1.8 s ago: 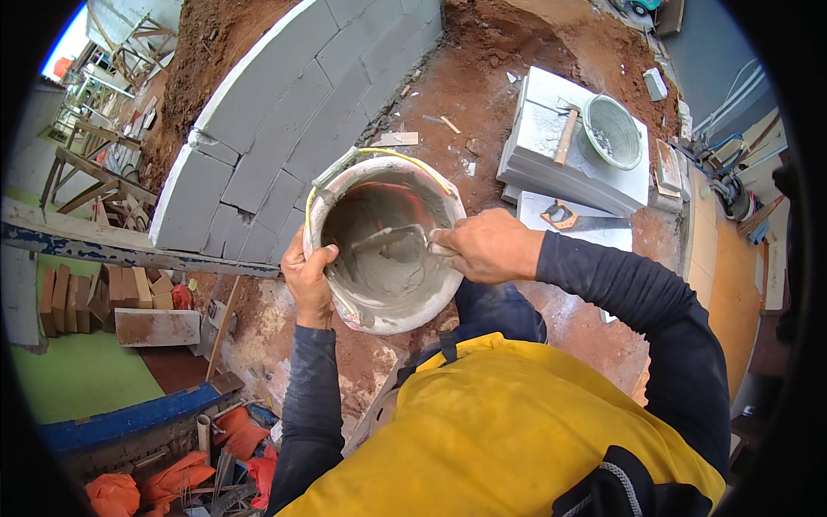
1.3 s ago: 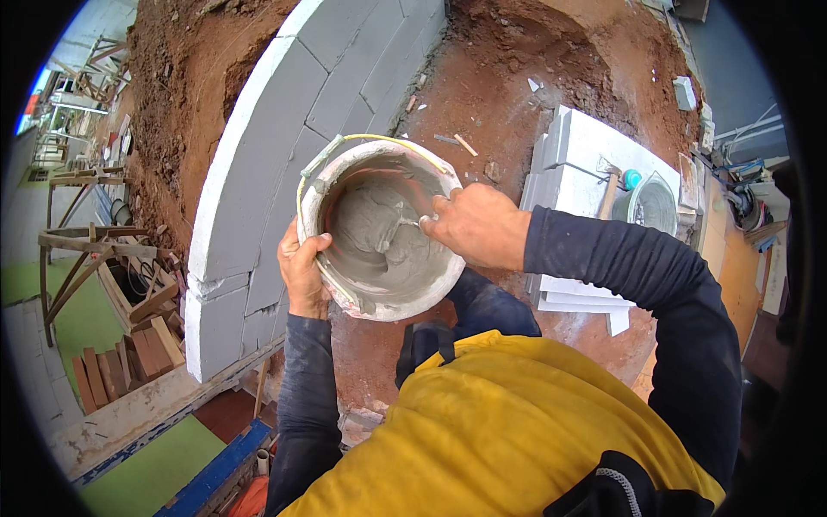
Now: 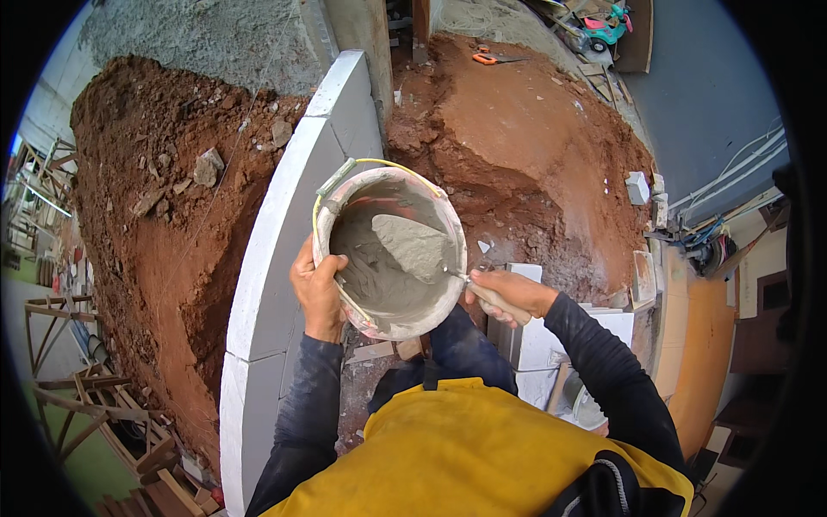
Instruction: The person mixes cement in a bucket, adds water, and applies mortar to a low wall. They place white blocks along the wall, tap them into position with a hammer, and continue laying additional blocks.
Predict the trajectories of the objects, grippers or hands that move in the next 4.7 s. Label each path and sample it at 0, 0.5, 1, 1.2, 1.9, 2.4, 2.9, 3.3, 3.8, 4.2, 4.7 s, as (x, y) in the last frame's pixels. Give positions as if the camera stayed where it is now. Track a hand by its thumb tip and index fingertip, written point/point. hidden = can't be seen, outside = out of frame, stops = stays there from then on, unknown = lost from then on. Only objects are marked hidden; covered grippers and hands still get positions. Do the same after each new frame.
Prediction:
pale pink mortar bucket with yellow handle: (389, 252) (376, 222) (389, 292) (389, 311) (359, 349) (355, 336) (347, 314) (340, 301) (359, 354) (353, 365) (350, 341)
trowel with wooden handle: (446, 265) (415, 97) (356, 102) (361, 148) (335, 155) (388, 276) (396, 309) (383, 208) (350, 196) (337, 204) (389, 321)
left hand: (338, 260)/(331, 226) (339, 252)/(329, 231) (358, 322)/(350, 319) (355, 343)/(350, 339) (333, 380)/(327, 374) (331, 369)/(318, 345) (326, 339)/(307, 307) (311, 340)/(296, 316) (336, 389)/(325, 370) (332, 402)/(318, 379) (331, 366)/(315, 336)
right hand: (474, 272)/(473, 303) (431, 113)/(417, 133) (360, 122)/(370, 117) (370, 165)/(377, 158) (352, 155)/(351, 185) (427, 290)/(435, 282) (421, 318)/(443, 329) (402, 225)/(401, 249) (356, 215)/(367, 212) (345, 230)/(358, 224) (412, 340)/(427, 329)

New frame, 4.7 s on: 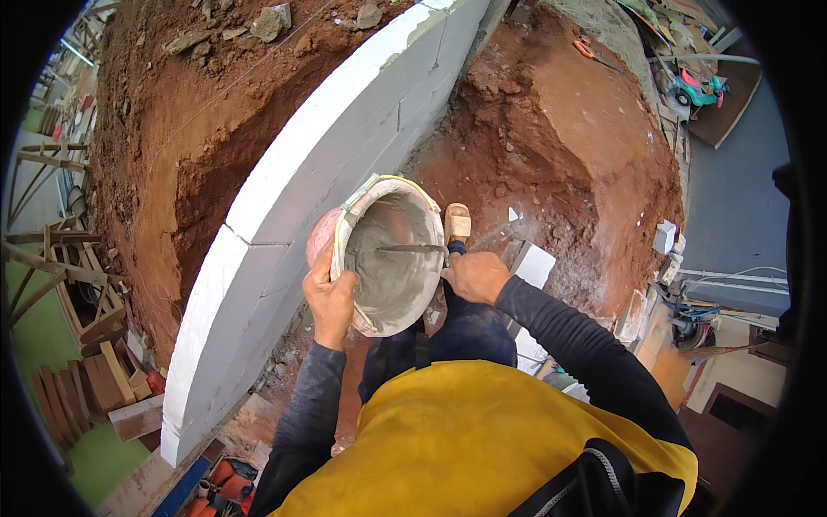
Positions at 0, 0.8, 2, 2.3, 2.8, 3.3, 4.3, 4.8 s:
pale pink mortar bucket with yellow handle: (382, 256) (379, 248) (380, 260) (397, 236) (398, 218) (396, 248) (405, 231) (415, 240)
trowel with wooden handle: (424, 249) (455, 96) (449, 215) (431, 239) (473, 196) (418, 41) (436, 32) outside
left hand: (349, 278)/(342, 236) (335, 282)/(323, 246) (344, 290)/(332, 250) (363, 259)/(354, 212) (349, 247)/(338, 204) (380, 313)/(342, 287) (403, 304)/(365, 285) (414, 307)/(373, 292)
right hand: (443, 279)/(459, 273) (451, 130)/(440, 146) (480, 251)/(489, 253) (449, 256)/(470, 258) (501, 203)/(505, 236) (464, 46)/(460, 46) (478, 41)/(476, 34) (485, 0)/(496, 11)

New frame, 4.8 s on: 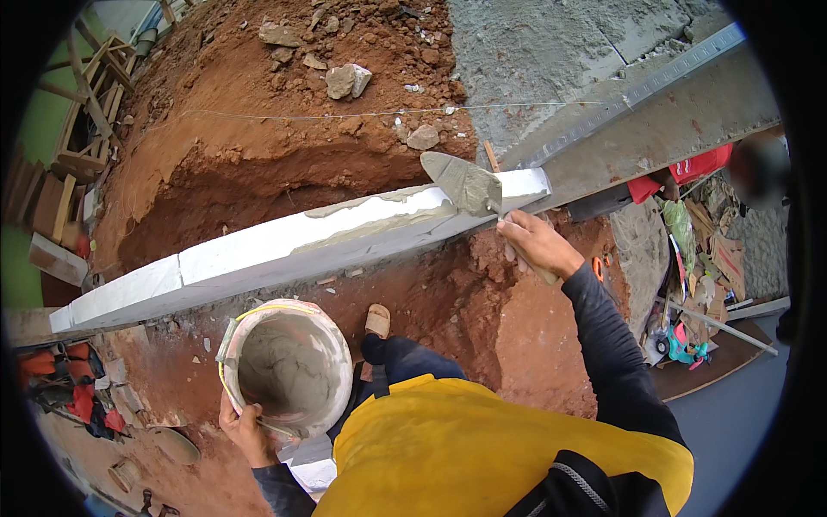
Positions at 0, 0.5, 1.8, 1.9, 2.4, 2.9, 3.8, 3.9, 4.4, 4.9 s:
pale pink mortar bucket with yellow handle: (287, 370) (280, 365) (267, 353) (266, 357) (262, 367) (265, 376) (259, 386) (257, 386) (258, 381) (264, 369)
trowel with wooden handle: (483, 199) (447, 189) (506, 197) (500, 200) (525, 179) (330, 329) (314, 376) (312, 371) (326, 355) (415, 292)
left hand: (253, 410)/(238, 379) (257, 411)/(230, 376) (234, 403)/(213, 374) (235, 406)/(214, 379) (243, 413)/(219, 387) (259, 402)/(228, 375) (256, 410)/(229, 389) (254, 412)/(226, 390) (254, 409)/(224, 387) (250, 409)/(222, 384)
right hand: (501, 224)/(507, 236) (477, 218)/(492, 221) (529, 231)/(535, 225) (527, 228)/(534, 221) (548, 214)/(552, 203) (378, 335)/(375, 318) (333, 372)/(349, 382) (337, 367)/(352, 380) (354, 352)/(362, 375) (460, 303)/(438, 330)

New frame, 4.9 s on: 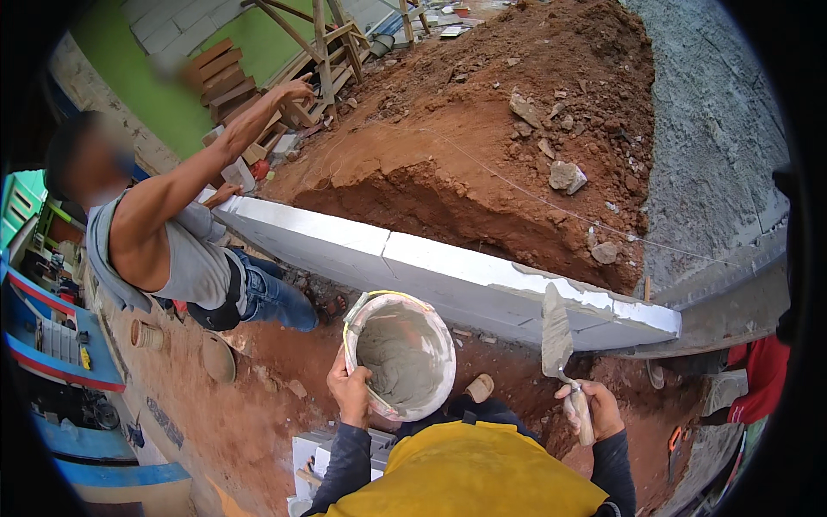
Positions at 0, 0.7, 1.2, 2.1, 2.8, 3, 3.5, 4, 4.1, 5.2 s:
pale pink mortar bucket with yellow handle: (401, 355) (389, 353) (387, 353) (385, 354) (392, 358) (388, 354) (349, 362) (335, 368) stops
trowel with wooden handle: (561, 359) (657, 338) (696, 332) (681, 332) (478, 350) (379, 375) (313, 383) (313, 383) (313, 383) (361, 371)
left hand: (364, 375)/(354, 343) (348, 370)/(340, 342) (342, 368)/(335, 345) (340, 371)/(331, 349) (354, 372)/(347, 342) (359, 365)/(352, 336) (325, 372)/(316, 348) (309, 381)/(300, 360) (312, 381)/(303, 360) (309, 376)/(300, 352)
right hand: (587, 382)/(558, 397) (635, 380)/(609, 384) (667, 380)/(672, 376) (650, 371)/(656, 367) (502, 380)/(506, 365) (446, 391)/(449, 370) (446, 198)/(456, 190) (296, 278)/(313, 261) (330, 297)/(341, 280) (398, 343)/(400, 348)

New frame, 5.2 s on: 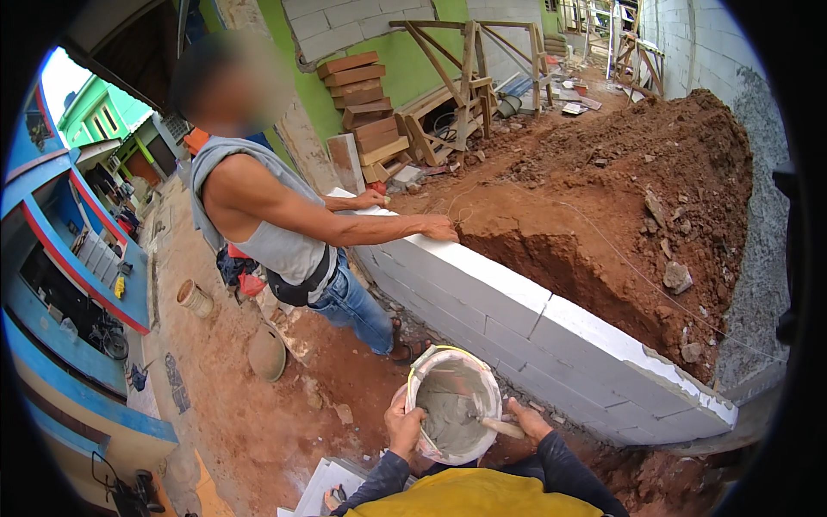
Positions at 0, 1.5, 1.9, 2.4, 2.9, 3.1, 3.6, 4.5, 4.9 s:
pale pink mortar bucket with yellow handle: (452, 405) (431, 411) (429, 411) (424, 408) (414, 411) stops
trowel with wooden handle: (479, 420) (446, 420) stops
left hand: (419, 413)/(416, 387) (399, 417)/(396, 392) (396, 424)/(393, 401) (393, 419)/(387, 398) (388, 427)/(380, 404) (387, 424)/(379, 404) (387, 427)/(379, 407) (381, 436)/(375, 417) (385, 430)/(380, 413)
right hand: (510, 400)/(503, 406) (682, 147)/(686, 164) (689, 118)/(690, 129) (681, 199)/(688, 216) (747, 118)/(758, 123) (730, 127)/(733, 127) (540, 261)/(548, 256) (532, 326)/(525, 316) (532, 337)/(524, 327)

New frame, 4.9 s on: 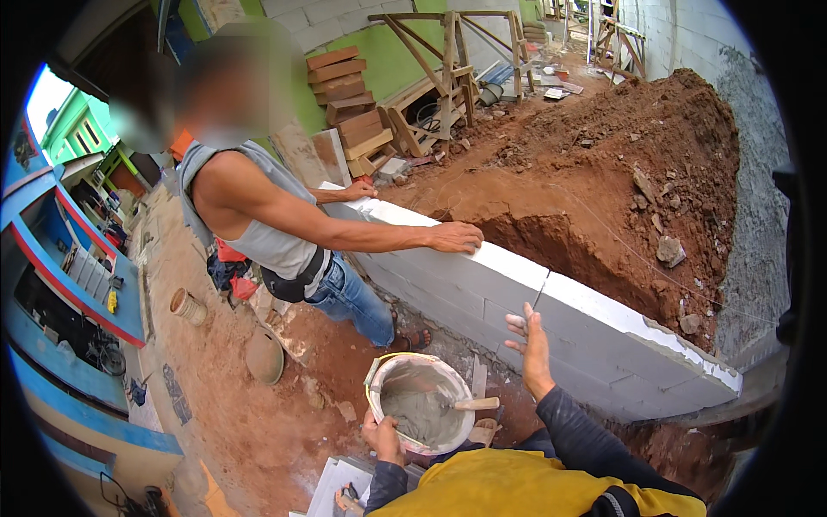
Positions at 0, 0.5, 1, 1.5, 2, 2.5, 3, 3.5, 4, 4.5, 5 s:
pale pink mortar bucket with yellow handle: (420, 403) (419, 403) (423, 403) (465, 402) (525, 417) (548, 426) stops
left hand: (392, 422)/(386, 405) (391, 420)/(384, 405) (392, 422)/(385, 404) (415, 400)/(424, 376) (493, 395)/(488, 394) (534, 406)/(527, 402) (514, 405)/(510, 401) (537, 435)/(540, 428) (505, 446)/(511, 445) (485, 486)/(500, 479) (471, 499)/(460, 496)
right hand: (535, 314)/(525, 306) (533, 321)/(525, 311) (455, 305)/(456, 301) (532, 386)/(505, 403) (570, 433)/(550, 437) (570, 445)/(556, 449) (513, 478)/(501, 476) (410, 483)/(407, 481) (403, 469)/(397, 467) (405, 491)/(406, 488) outside

